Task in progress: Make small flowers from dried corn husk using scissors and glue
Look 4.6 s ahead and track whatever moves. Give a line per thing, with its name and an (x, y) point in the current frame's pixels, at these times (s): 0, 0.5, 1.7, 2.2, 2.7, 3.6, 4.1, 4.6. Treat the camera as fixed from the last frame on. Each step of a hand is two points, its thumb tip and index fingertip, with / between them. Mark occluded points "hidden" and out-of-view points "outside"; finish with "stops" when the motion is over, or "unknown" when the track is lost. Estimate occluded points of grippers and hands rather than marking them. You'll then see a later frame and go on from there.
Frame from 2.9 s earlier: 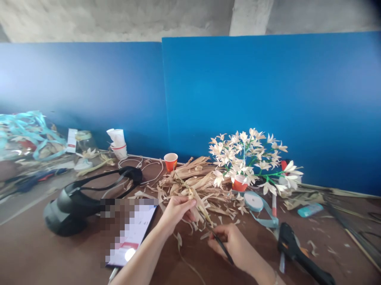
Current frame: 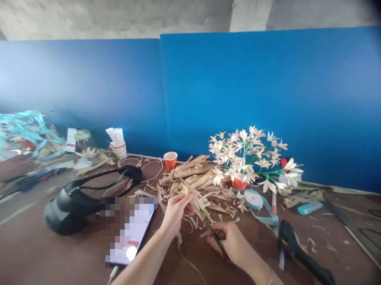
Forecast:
left hand: (195, 193)/(192, 203) (194, 193)/(192, 201) (195, 195)/(195, 203) (193, 192)/(191, 203) (196, 195)/(192, 207) (198, 200)/(192, 212) (198, 201)/(192, 212) (190, 191)/(188, 197)

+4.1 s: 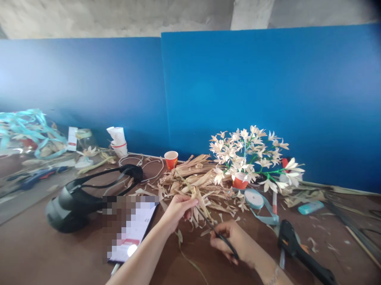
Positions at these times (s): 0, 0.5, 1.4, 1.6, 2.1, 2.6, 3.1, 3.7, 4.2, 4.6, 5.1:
black-handled scissors: (218, 234) (218, 235) (216, 232) (216, 232) (217, 231) (217, 230) (217, 229) (217, 229) (229, 219) (226, 219) (224, 221)
left hand: (198, 200)/(193, 211) (191, 190)/(188, 196) (194, 194)/(191, 200) (197, 196)/(194, 202) (204, 201)/(202, 206) (207, 204)/(207, 209) (208, 205)/(207, 209) (207, 205)/(206, 209) (205, 205)/(202, 207) (208, 208)/(207, 213) (188, 191)/(186, 192)
right hand: (209, 242)/(213, 244) (207, 240)/(211, 243) (207, 236)/(209, 238) (206, 236)/(209, 237) (205, 231)/(208, 233) (205, 231)/(206, 229) (205, 231)/(205, 227) (207, 230)/(207, 229) (215, 218)/(219, 210) (216, 219)/(219, 210) (221, 222)/(217, 214)

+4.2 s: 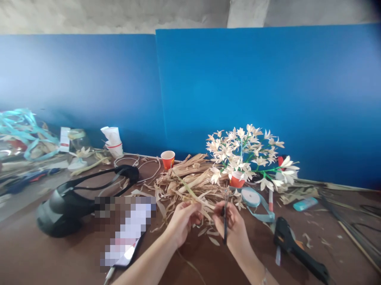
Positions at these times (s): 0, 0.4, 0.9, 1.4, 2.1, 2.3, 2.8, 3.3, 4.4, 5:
black-handled scissors: (226, 218) (223, 218) (221, 220) (221, 223) (221, 219) (224, 216) (227, 213) (226, 214) (223, 219) (215, 233)
corn husk flower with stem: (196, 199) (196, 200) (191, 197) (194, 198) (197, 201) (198, 202) (204, 209) (203, 210) (201, 206) (189, 195)
left hand: (202, 204)/(199, 206) (205, 208)/(204, 212) (185, 191)/(183, 192) (194, 195)/(192, 200) (212, 210)/(209, 216) (215, 215)/(210, 223) (218, 220)/(217, 224) (214, 222)/(212, 220) (213, 215)/(206, 223) (188, 189)/(185, 194)
right hand: (212, 217)/(216, 210) (214, 218)/(216, 209) (218, 221)/(214, 213) (211, 225)/(213, 217) (208, 219)/(214, 210) (211, 216)/(217, 209) (216, 216)/(219, 208) (213, 219)/(217, 210) (216, 216)/(218, 208) (204, 234)/(205, 231)

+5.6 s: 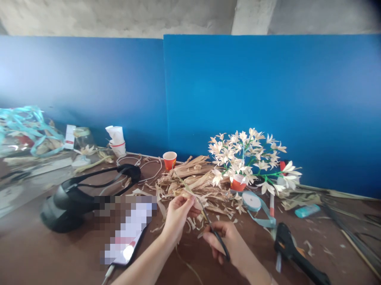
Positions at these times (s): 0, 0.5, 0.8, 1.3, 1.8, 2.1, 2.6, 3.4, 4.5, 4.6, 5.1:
black-handled scissors: (214, 233) (214, 232) (214, 232) (214, 232) (216, 234) (219, 238) (221, 242) (219, 242) (218, 240) stops
left hand: (195, 195)/(193, 202) (196, 195)/(194, 202) (197, 196)/(194, 202) (196, 195)/(194, 203) (196, 198)/(193, 205) (198, 202)/(194, 210) (199, 209)/(194, 216) (194, 200)/(191, 208) (194, 198)/(192, 207) stops
right hand: (203, 234)/(204, 239) (202, 232)/(206, 240) (201, 233)/(207, 242) (204, 235)/(209, 244) (206, 239)/(210, 246) (209, 244)/(212, 248) (214, 250)/(217, 256) (210, 249)/(211, 250) (209, 247)/(214, 253) (209, 247)/(213, 253) (208, 243)/(212, 248)

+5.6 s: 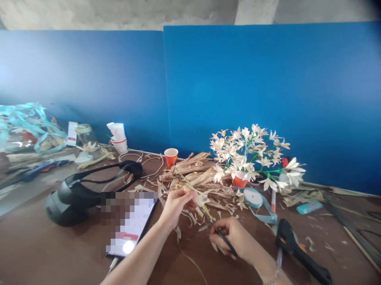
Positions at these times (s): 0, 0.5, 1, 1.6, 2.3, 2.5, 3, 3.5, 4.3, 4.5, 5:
left hand: (197, 192)/(195, 198) (196, 191)/(194, 196) (196, 192)/(195, 196) (196, 192)/(195, 197) (196, 192)/(195, 198) (196, 192)/(195, 198) (196, 192)/(195, 198) (197, 195)/(192, 201) (199, 203)/(196, 210) (200, 205)/(197, 211) (200, 206)/(197, 211)
right hand: (209, 237)/(212, 241) (207, 235)/(210, 238) (208, 235)/(210, 238) (207, 234)/(210, 236) (204, 233)/(207, 236) (203, 234)/(206, 236) (203, 234)/(205, 238) (212, 239)/(213, 241) (214, 243)/(214, 247) stops

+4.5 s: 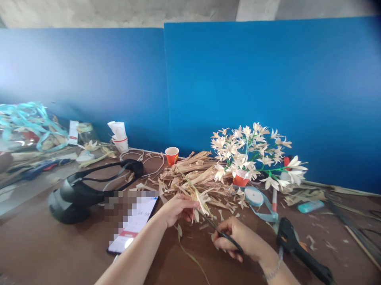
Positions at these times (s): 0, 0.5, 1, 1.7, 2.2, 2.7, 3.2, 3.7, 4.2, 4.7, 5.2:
black-handled scissors: (222, 234) (222, 234) (222, 234) (224, 219) (225, 220) (226, 211) (225, 216) (220, 212) (215, 204) (220, 209) (216, 205)
left hand: (201, 204)/(197, 209) (201, 205)/(198, 210) (203, 206)/(199, 213) (207, 204)/(204, 208) (197, 200)/(195, 199) (209, 217)/(218, 214) (209, 209)/(211, 212) (210, 210)/(211, 212) (210, 211)/(211, 217) (208, 206)/(209, 211) (208, 208)/(208, 214)
right hand: (216, 244)/(216, 247) (216, 243)/(216, 246) (216, 245)/(217, 247) (208, 217)/(216, 213) (214, 220)/(217, 211) (217, 219)/(219, 210) (223, 215)/(226, 215) (224, 216)/(219, 208) (221, 214)/(220, 218) (223, 212)/(220, 205) (223, 212)/(222, 217)

